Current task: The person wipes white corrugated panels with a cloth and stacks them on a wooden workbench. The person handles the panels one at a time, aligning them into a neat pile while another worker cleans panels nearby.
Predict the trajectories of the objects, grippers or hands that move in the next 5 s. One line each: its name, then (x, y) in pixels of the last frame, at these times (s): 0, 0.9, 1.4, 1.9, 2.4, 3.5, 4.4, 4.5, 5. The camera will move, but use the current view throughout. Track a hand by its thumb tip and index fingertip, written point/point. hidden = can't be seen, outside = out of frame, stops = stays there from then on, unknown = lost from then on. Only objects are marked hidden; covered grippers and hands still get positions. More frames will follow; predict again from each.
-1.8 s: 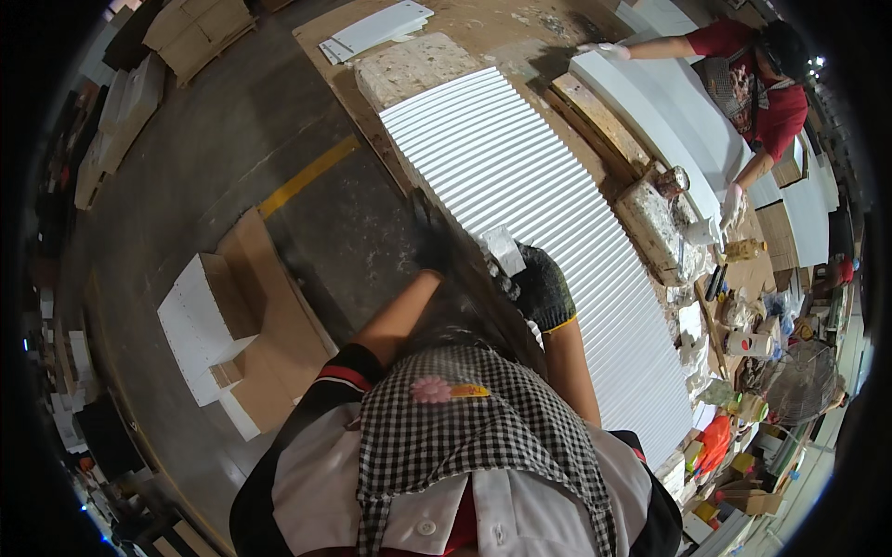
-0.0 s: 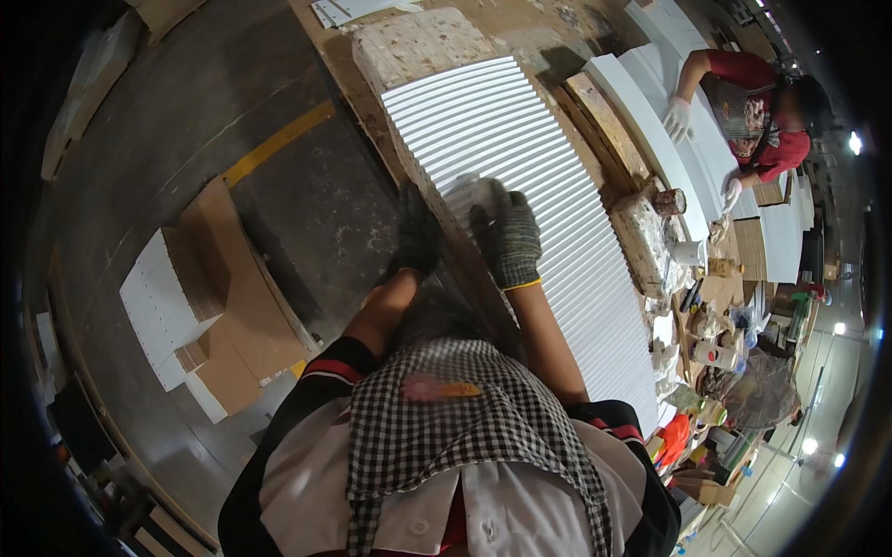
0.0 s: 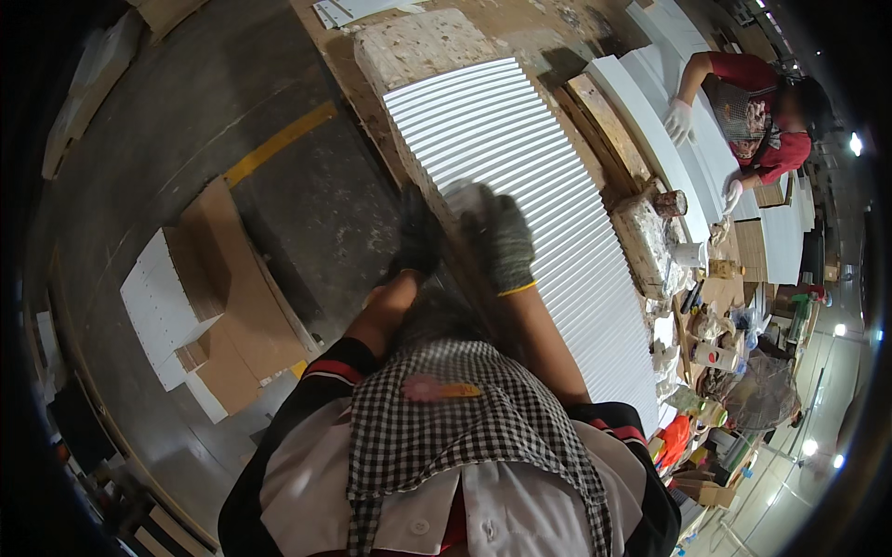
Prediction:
small sanding block: (467, 203) (412, 212) (433, 152) (455, 130) (407, 150) (433, 82) (433, 108) (465, 99) (531, 81)
left hand: (431, 214)/(415, 188) (432, 229)/(427, 205) (434, 222)/(425, 195) (430, 220)/(417, 192) (430, 223)/(417, 196) stops
right hand: (449, 235)/(466, 201) (423, 217)/(430, 184) (434, 172)/(450, 145) (442, 144)/(464, 121) (406, 168)/(420, 139) (415, 96)/(436, 81) (453, 112)/(444, 99) (471, 109)/(464, 98) (525, 87)/(521, 73)

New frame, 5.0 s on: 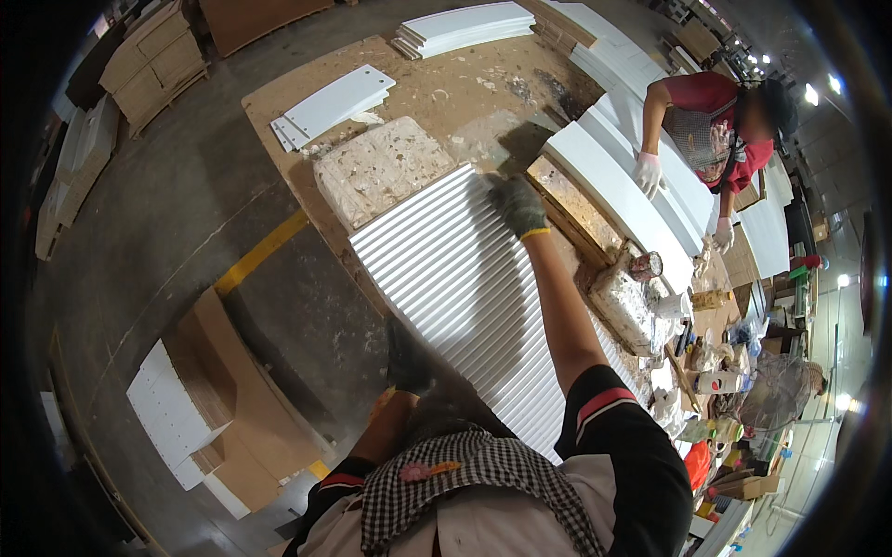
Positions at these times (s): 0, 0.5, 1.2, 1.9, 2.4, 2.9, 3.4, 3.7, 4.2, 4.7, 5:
small sanding block: (495, 185) (491, 219) (538, 215) (428, 312) (501, 287) (520, 275) (530, 248) (512, 267) (552, 259) (567, 263) (530, 323)
left hand: (420, 343)/(399, 323) (419, 342)/(395, 320) (414, 346)/(395, 323) (467, 418)/(473, 410) (478, 414)/(468, 400) (472, 411)/(466, 397) (476, 406)/(470, 397) (471, 403)/(467, 397) (459, 389)/(464, 392) (451, 385)/(462, 392) (452, 388)/(462, 392)
right hand: (490, 193)/(484, 178) (483, 230)/(477, 220) (530, 223)/(526, 206) (450, 310)/(442, 302) (492, 295)/(491, 284) (511, 278)/(503, 263) (519, 252)/(512, 237) (498, 277)/(494, 268) (536, 269)/(534, 256) (555, 268)/(555, 252) (525, 328)/(525, 312)

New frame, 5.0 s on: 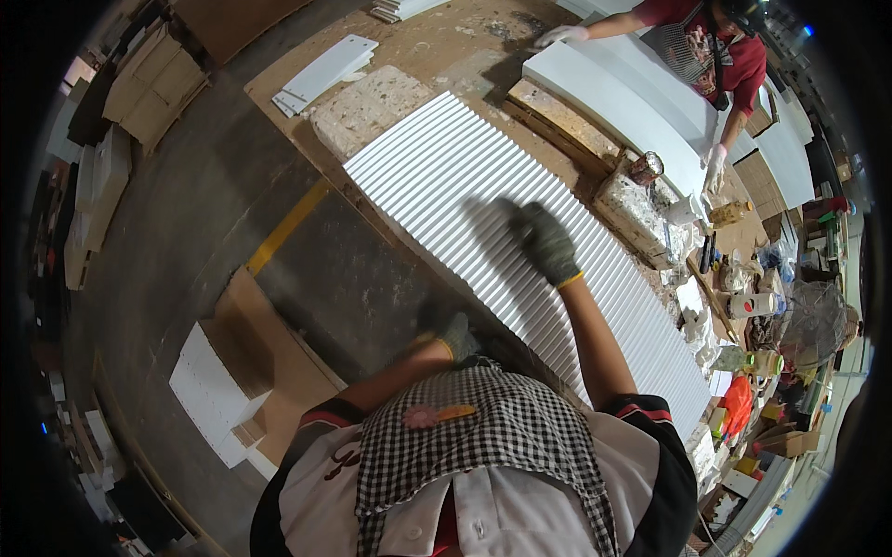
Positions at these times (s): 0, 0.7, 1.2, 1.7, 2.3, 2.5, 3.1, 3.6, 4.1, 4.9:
small sanding block: (517, 213) (494, 216) (541, 157) (596, 253) (687, 300) stops
white wiping cloth: (700, 337) (700, 337) (700, 337) (700, 337) (700, 337) (700, 337) (672, 275) (485, 322) (447, 322) (445, 231)
left hand: (472, 317)/(483, 321) (501, 352)/(498, 340) (491, 345)/(499, 343) (472, 331)/(480, 332) (448, 301)/(457, 298) (442, 298)/(451, 294) (442, 301)/(451, 298) (454, 304)/(453, 300) (476, 326)/(459, 306) (476, 326)/(468, 307)
right hand: (517, 224)/(515, 208) (494, 234)/(503, 215) (541, 176)/(538, 161) (597, 271)/(597, 250) (686, 290)/(692, 297) (694, 298)/(698, 295) (688, 258)/(691, 231) (470, 308)/(464, 291) (471, 305)/(443, 279) (421, 221)/(415, 185)

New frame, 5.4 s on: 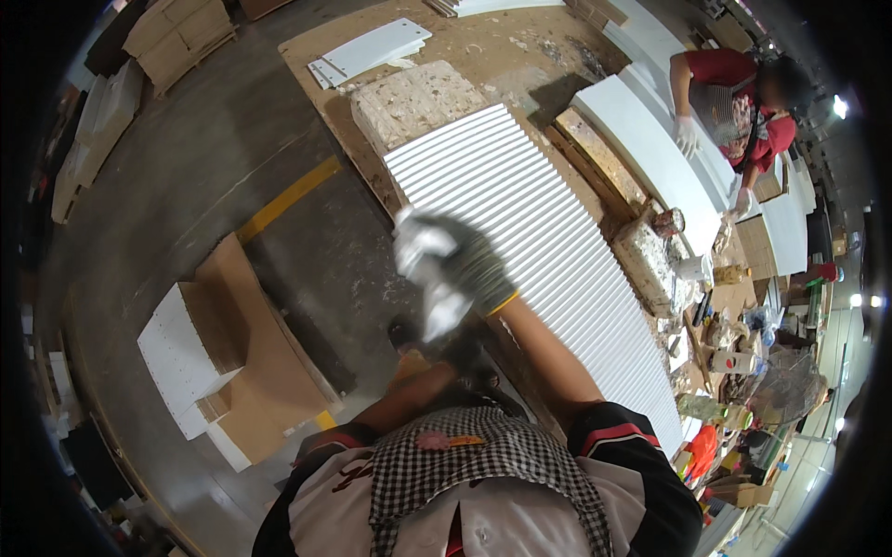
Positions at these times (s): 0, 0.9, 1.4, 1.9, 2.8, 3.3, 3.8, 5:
white wiping cloth: (438, 267) (449, 210) (505, 232) (530, 184) (514, 147) (467, 152) (361, 217) (608, 226)
left hand: (485, 348)/(487, 323) (487, 347)/(492, 333) (436, 305)/(447, 298) (422, 275)/(418, 257) (435, 291)/(430, 277) (444, 294)/(440, 280) (451, 302)/(446, 289) (339, 383)/(333, 373)
right hand: (424, 246)/(414, 223) (430, 186)/(430, 168) (588, 206)/(594, 183) (536, 174)/(547, 156) (519, 147)/(520, 139) (470, 149)/(465, 136) (401, 168)/(392, 165) (614, 222)/(615, 216)

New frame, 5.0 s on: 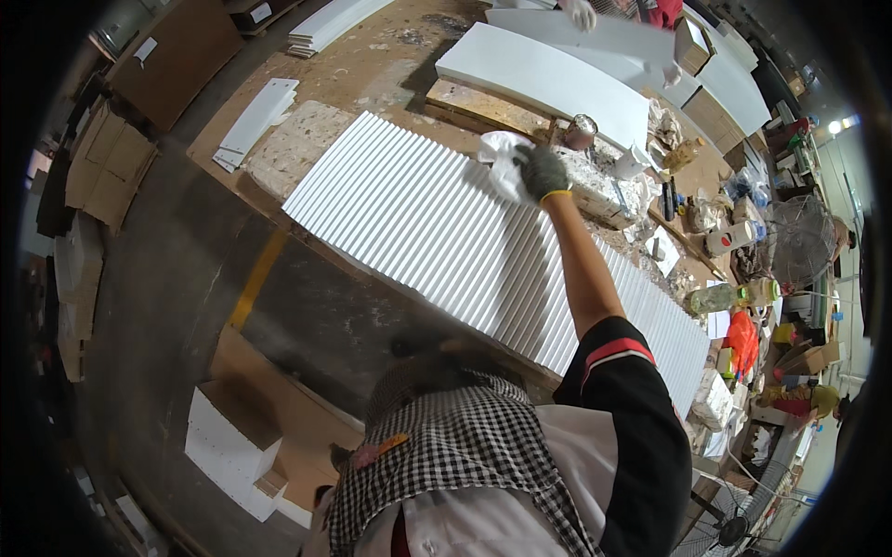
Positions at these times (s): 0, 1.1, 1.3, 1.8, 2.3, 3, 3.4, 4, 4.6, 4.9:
white wiping cloth: (510, 166) (553, 229) (522, 297) (517, 292) (499, 319) (539, 307) (548, 253) (612, 353) (650, 317) (630, 350)
left hand: (350, 414)/(343, 407) (345, 394)/(338, 385) (346, 391)/(335, 381) (412, 225)/(401, 206) (414, 224)/(402, 209) (410, 225)/(399, 211) (407, 223)/(397, 209) (406, 223)/(396, 207) (394, 220)/(388, 208) (389, 220)/(386, 209)
right hand: (512, 159)/(514, 153) (549, 225)/(559, 220) (517, 290)/(531, 284) (517, 277)/(533, 263) (503, 299)/(523, 297) (538, 299)/(554, 278) (551, 245)/(566, 230) (627, 351)/(651, 336) (666, 312)/(670, 304) (649, 331)/(665, 325)

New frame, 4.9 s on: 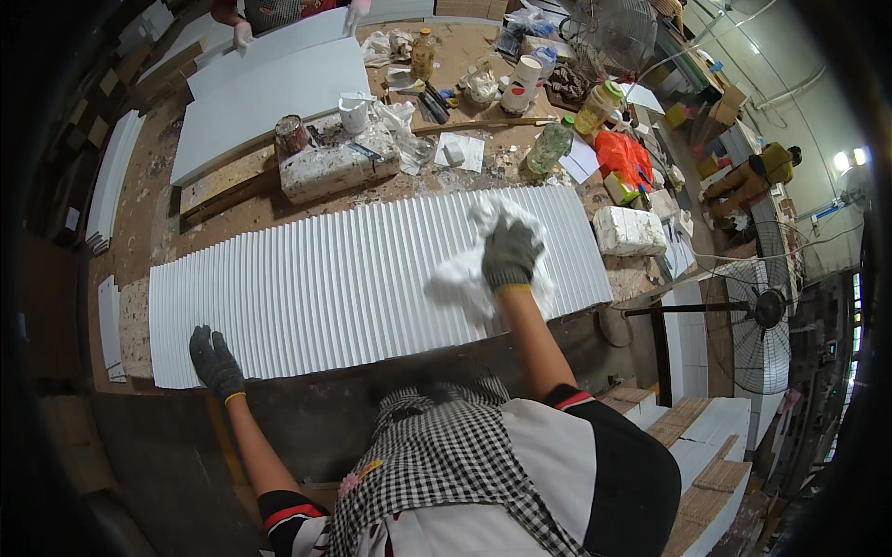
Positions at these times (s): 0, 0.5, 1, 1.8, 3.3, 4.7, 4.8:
white wiping cloth: (491, 265) (509, 281) (495, 233) (498, 268) (539, 226) (581, 291) (590, 309)
right hand: (491, 235)/(505, 216) (519, 250)/(525, 239) (507, 208)/(514, 203) (500, 248)/(510, 229) (553, 212)/(560, 204) (589, 251)/(591, 248) (596, 266)/(597, 263)

